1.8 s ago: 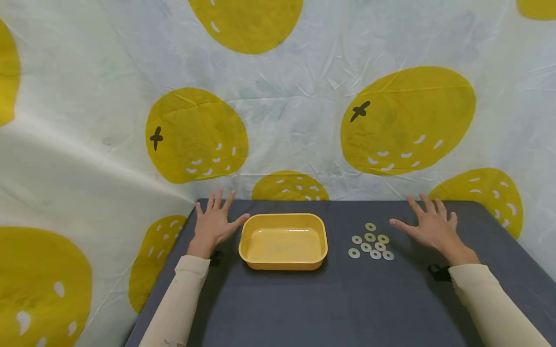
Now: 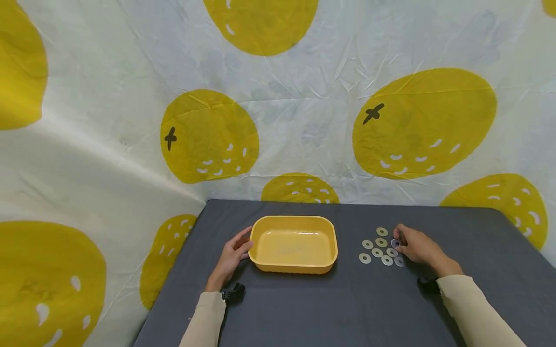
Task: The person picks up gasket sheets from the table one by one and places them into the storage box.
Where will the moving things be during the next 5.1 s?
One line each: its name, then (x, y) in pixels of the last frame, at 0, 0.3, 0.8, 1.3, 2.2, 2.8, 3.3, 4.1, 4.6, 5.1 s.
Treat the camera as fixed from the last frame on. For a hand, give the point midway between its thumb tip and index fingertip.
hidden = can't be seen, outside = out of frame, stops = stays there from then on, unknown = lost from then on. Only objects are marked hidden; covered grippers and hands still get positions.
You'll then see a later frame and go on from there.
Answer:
round metal gasket washer: (395, 243) (397, 244) (396, 238) (389, 232) (362, 225) (342, 220) (325, 221) (292, 229) (276, 230) (267, 233)
right hand: (403, 245) (401, 245) (401, 241) (393, 235) (365, 227) (346, 223) (329, 222) (295, 232) (279, 232) (270, 235)

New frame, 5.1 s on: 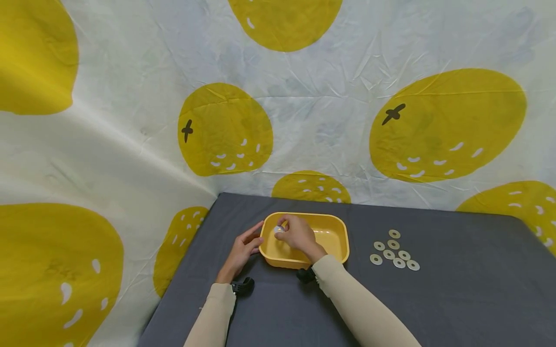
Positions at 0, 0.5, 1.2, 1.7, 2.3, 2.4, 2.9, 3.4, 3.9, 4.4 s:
right hand: (281, 232) (280, 230) (280, 231) (281, 231) (300, 219) (314, 217) (389, 223) (401, 232) stops

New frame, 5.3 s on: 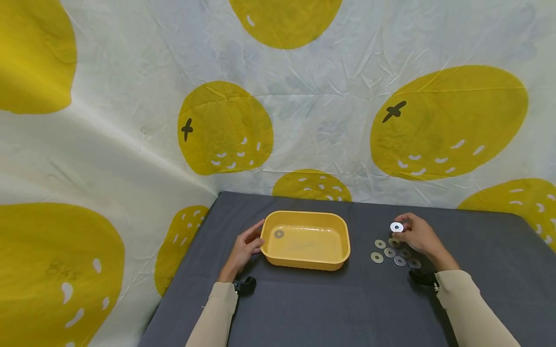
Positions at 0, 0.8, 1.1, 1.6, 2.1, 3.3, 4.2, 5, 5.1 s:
round metal gasket washer: (396, 227) (373, 221) (365, 219) (347, 219) (327, 220) (294, 225) (287, 229) stops
right hand: (401, 231) (377, 223) (370, 221) (351, 221) (331, 223) (297, 228) (291, 231) stops

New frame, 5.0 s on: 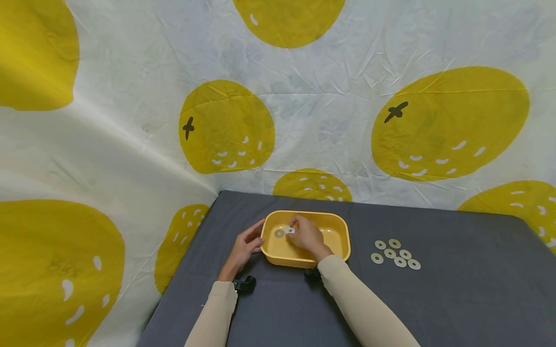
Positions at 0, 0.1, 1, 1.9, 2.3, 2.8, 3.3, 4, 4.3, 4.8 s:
round metal gasket washer: (405, 254) (405, 254) (405, 254) (405, 254) (405, 254) (406, 252) (407, 248) (410, 241) (409, 239) (405, 235)
right hand: (294, 232) (294, 232) (305, 222) (403, 240) (411, 252) (413, 254) (415, 252) (413, 242) (412, 241) (408, 237)

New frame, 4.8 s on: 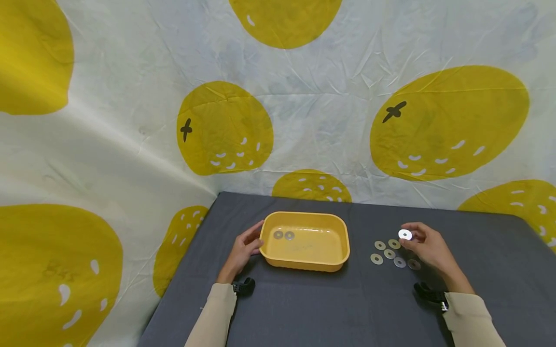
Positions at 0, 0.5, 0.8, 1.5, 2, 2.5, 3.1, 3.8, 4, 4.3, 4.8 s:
round metal gasket washer: (405, 234) (396, 234) (388, 235) (374, 234) (365, 231) (350, 228) (332, 224) (317, 225) (313, 225) (308, 226) (301, 226)
right hand: (407, 237) (399, 238) (391, 238) (377, 236) (368, 234) (352, 230) (333, 228) (320, 228) (316, 228) (311, 229) (304, 228)

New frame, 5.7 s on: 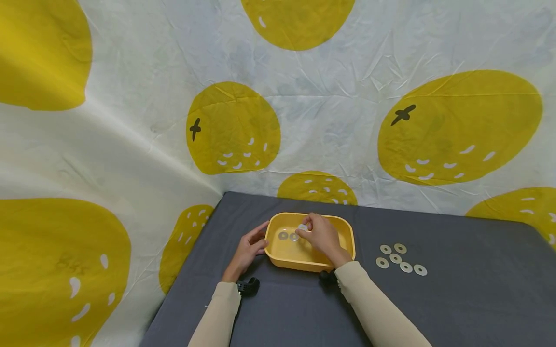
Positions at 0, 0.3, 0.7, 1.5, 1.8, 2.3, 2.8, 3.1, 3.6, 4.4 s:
right hand: (306, 230) (306, 230) (306, 230) (307, 233) (307, 232) (311, 221) (353, 220) (394, 234) (424, 261) (427, 271)

